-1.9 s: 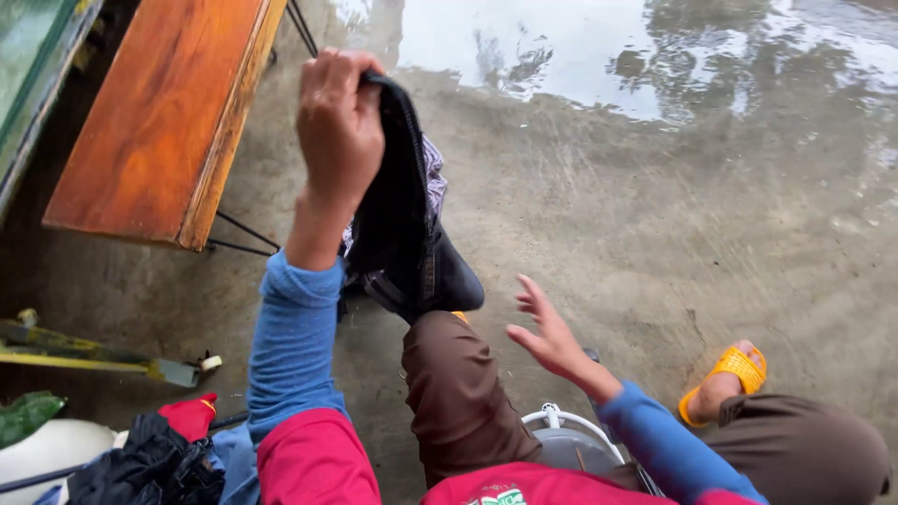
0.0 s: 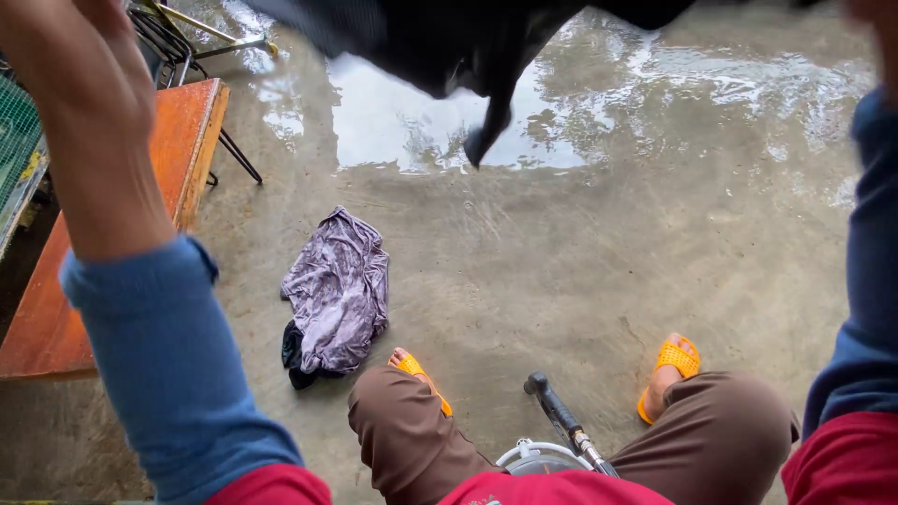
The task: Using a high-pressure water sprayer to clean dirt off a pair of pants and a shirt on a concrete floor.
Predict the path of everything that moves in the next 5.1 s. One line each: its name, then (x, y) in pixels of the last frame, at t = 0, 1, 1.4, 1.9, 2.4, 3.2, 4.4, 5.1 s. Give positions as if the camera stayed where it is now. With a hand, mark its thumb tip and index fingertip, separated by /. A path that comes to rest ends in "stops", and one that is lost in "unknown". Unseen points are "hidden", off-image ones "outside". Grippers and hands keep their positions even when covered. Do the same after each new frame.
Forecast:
black pants: (456, 35) (493, 215) (481, 178) (476, 275) (477, 280) (481, 307) (478, 307) (476, 301)
black pressure washer spray gun: (556, 410) (556, 410) (556, 410) (559, 413) (598, 400) (591, 369) (571, 385) (511, 387)
left hand: outside (338, 134)/(361, 130) (287, 242)/(312, 243) (473, 319)/(474, 306) (521, 362)/(519, 357) (565, 409)/(566, 394) (546, 407)/(549, 397) (525, 399)/(525, 377)
right hand: (650, 92)/(655, 50) (657, 81)/(635, 83) (667, 179)/(653, 164) (544, 412)/(562, 398) (600, 425)/(612, 398) (616, 399)/(623, 378) (595, 413)/(601, 395) (542, 416)/(541, 399)

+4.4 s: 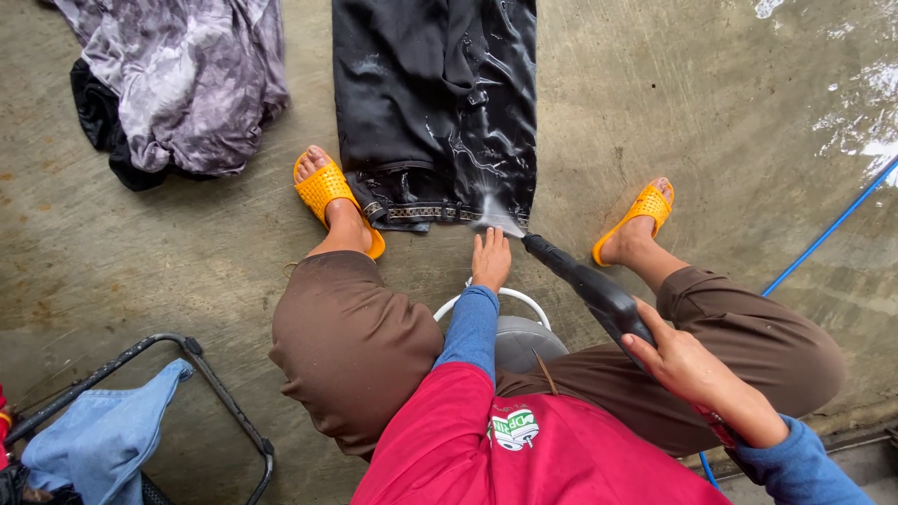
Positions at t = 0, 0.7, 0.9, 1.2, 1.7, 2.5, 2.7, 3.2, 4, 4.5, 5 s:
black pants: (435, 98) (435, 90) (434, 78) (435, 79) (433, 80) (446, 53) stops
black pressure washer spray gun: (603, 297) (532, 300) (590, 291) (648, 292) (638, 306) (625, 280) (623, 288) (603, 290) (556, 291) (567, 285) (561, 284)
left hand: (503, 247)/(505, 233) (480, 235)/(483, 209) (483, 235)/(495, 211) (500, 252)/(502, 223) (507, 258)/(507, 224) (489, 239)/(498, 208) (492, 246)/(497, 217) (510, 247)/(502, 218) (510, 244)/(506, 218) (477, 234)/(473, 215) (468, 240)/(465, 218)
right hand: (625, 338)/(626, 304) (570, 346)/(559, 307) (618, 347)/(616, 344) (667, 337)/(663, 342) (654, 348)/(650, 346) (640, 325)/(636, 311) (640, 328)/(634, 329) (623, 335)/(617, 336) (581, 331)/(580, 332) stops

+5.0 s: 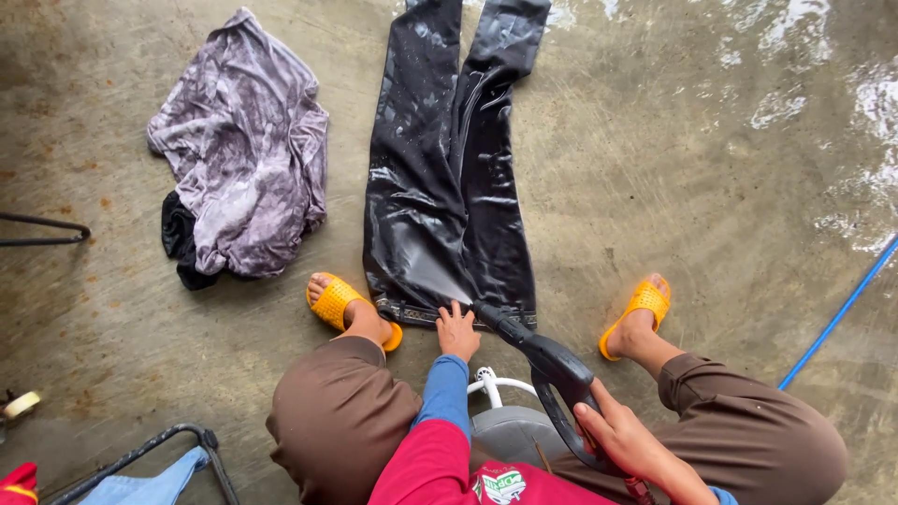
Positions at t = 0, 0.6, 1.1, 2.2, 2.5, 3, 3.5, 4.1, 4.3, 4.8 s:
black pants: (449, 175) (454, 204) (452, 222) (448, 227) (447, 226) (449, 233) (488, 240) (488, 235) (489, 229) (491, 242)
black pressure washer spray gun: (554, 365) (553, 371) (547, 383) (626, 375) (619, 349) (625, 341) (627, 352) (581, 354) (587, 359) (546, 355)
left hand: (475, 331)/(472, 310) (507, 340)/(497, 330) (480, 356)/(467, 319) (500, 328)/(514, 313) (497, 319)/(522, 299) (519, 322)/(521, 323) (542, 340)/(534, 314) (500, 369)/(485, 336) (506, 370)/(488, 334) (478, 355)/(486, 337)
right hand: (578, 405)/(574, 406) (583, 414)/(581, 419) (575, 426)/(575, 426) (651, 426)/(645, 421) (641, 397)/(637, 389) (644, 390)/(640, 385) (651, 412)/(645, 405) (608, 406)/(606, 406) (616, 419)/(613, 423) (572, 401)/(569, 399)

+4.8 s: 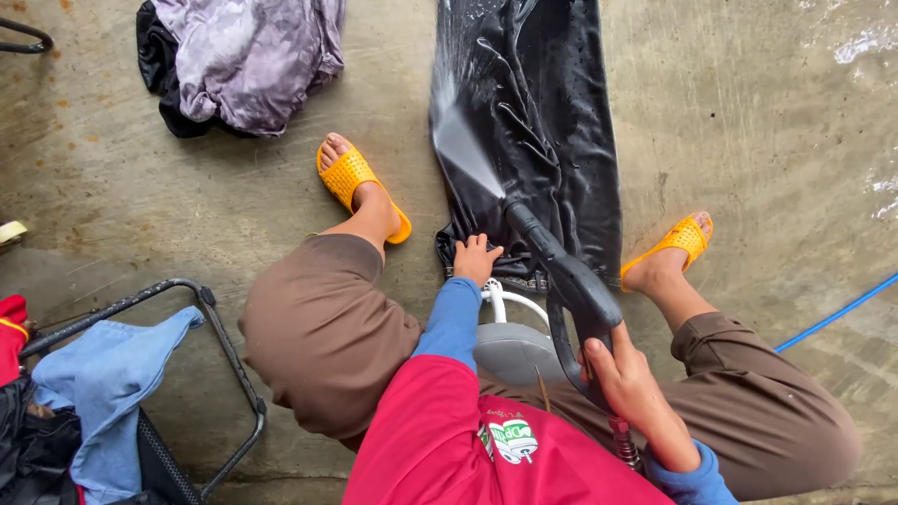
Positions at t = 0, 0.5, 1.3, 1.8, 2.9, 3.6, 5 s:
black pants: (530, 140) (530, 147) (512, 172) stops
black pressure washer spray gun: (575, 288) (604, 266) (592, 260) (588, 251) (574, 277) (618, 296) (660, 270)
left hand: (490, 263)/(501, 246) (491, 271)/(499, 271) (562, 282)/(560, 261) (532, 256)/(523, 220) (534, 288)/(544, 254) (538, 261)/(542, 258) (539, 250)/(536, 229)
right hand: (593, 341)/(588, 336) (618, 323)/(613, 308) (607, 319)/(602, 313) (601, 305)/(597, 287) (596, 341)/(594, 344) (640, 355)/(633, 365) (673, 328)/(676, 299)

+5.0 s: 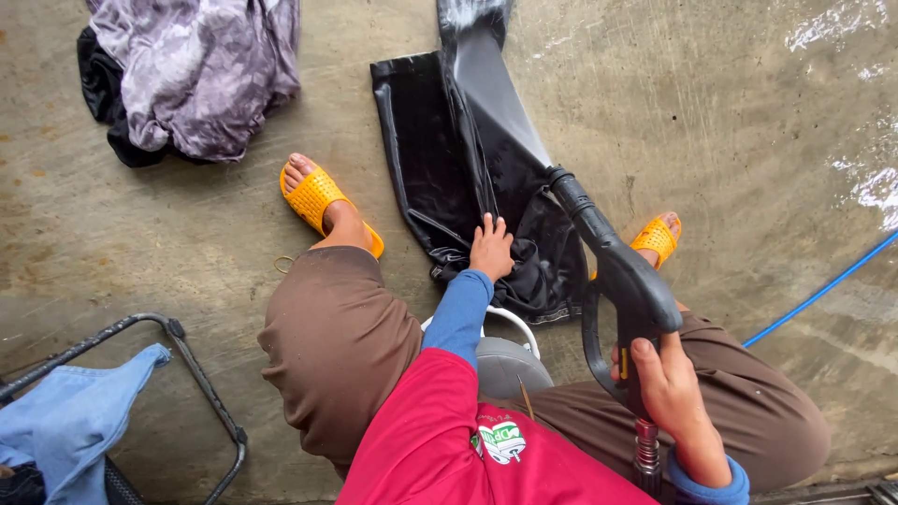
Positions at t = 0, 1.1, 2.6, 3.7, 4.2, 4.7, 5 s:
black pants: (484, 182) (471, 186) (485, 199) (488, 210) (493, 256) outside outside
black pressure washer spray gun: (627, 278) (594, 261) (638, 209) (589, 199) stops
left hand: (513, 258)/(509, 237) (519, 282)/(507, 243) (462, 181)/(461, 174) (453, 182)/(448, 169) (465, 224)/(453, 230) unknown
right hand: (640, 338)/(642, 308) (603, 323)/(617, 272) (633, 245)/(654, 215) (510, 166)/(520, 129) (494, 212)/(498, 224) outside (623, 93)/(618, 93)

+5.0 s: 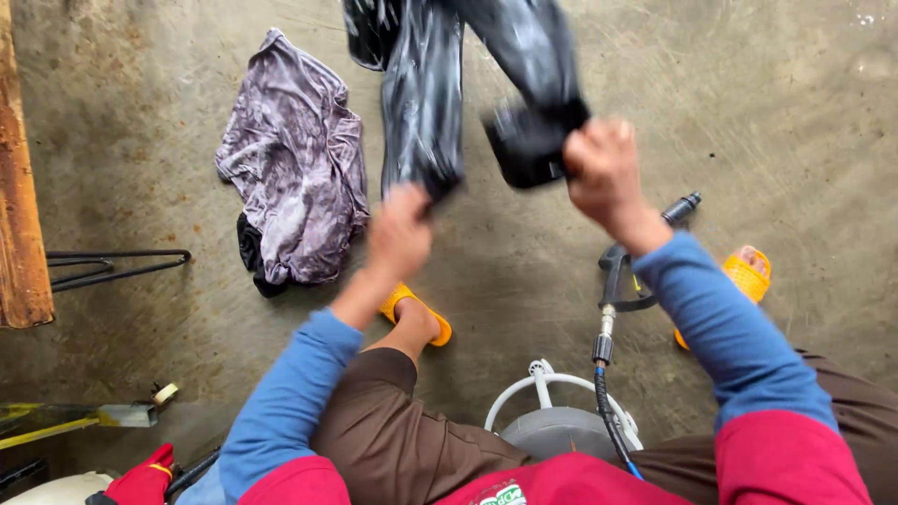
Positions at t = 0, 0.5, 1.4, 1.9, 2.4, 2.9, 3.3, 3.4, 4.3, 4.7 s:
black pants: (449, 63) (442, 136) (462, 117) (443, 162) (446, 197) stops
black pressure washer spray gun: (629, 260) (629, 260) (629, 260) (630, 246) (660, 246) (628, 331) (635, 331) (635, 334) (648, 354) (669, 337)
left hand: (425, 221)/(424, 201) (468, 264)/(470, 252) (551, 213)/(550, 207) (554, 317)/(558, 304) (580, 312)/(584, 302) (600, 319)/(604, 314) (597, 333)/(600, 317) (596, 334)/(597, 320) (590, 337)/(591, 325) (580, 328)/(574, 292)
right hand: (584, 163)/(577, 165) (579, 246)/(587, 222) (618, 212)/(611, 214) (589, 286)/(614, 253) (668, 311)/(676, 248) (641, 393)/(657, 338) (651, 381)/(659, 341) (653, 382)/(661, 342) (671, 409)/(681, 366) (679, 386)/(696, 361)

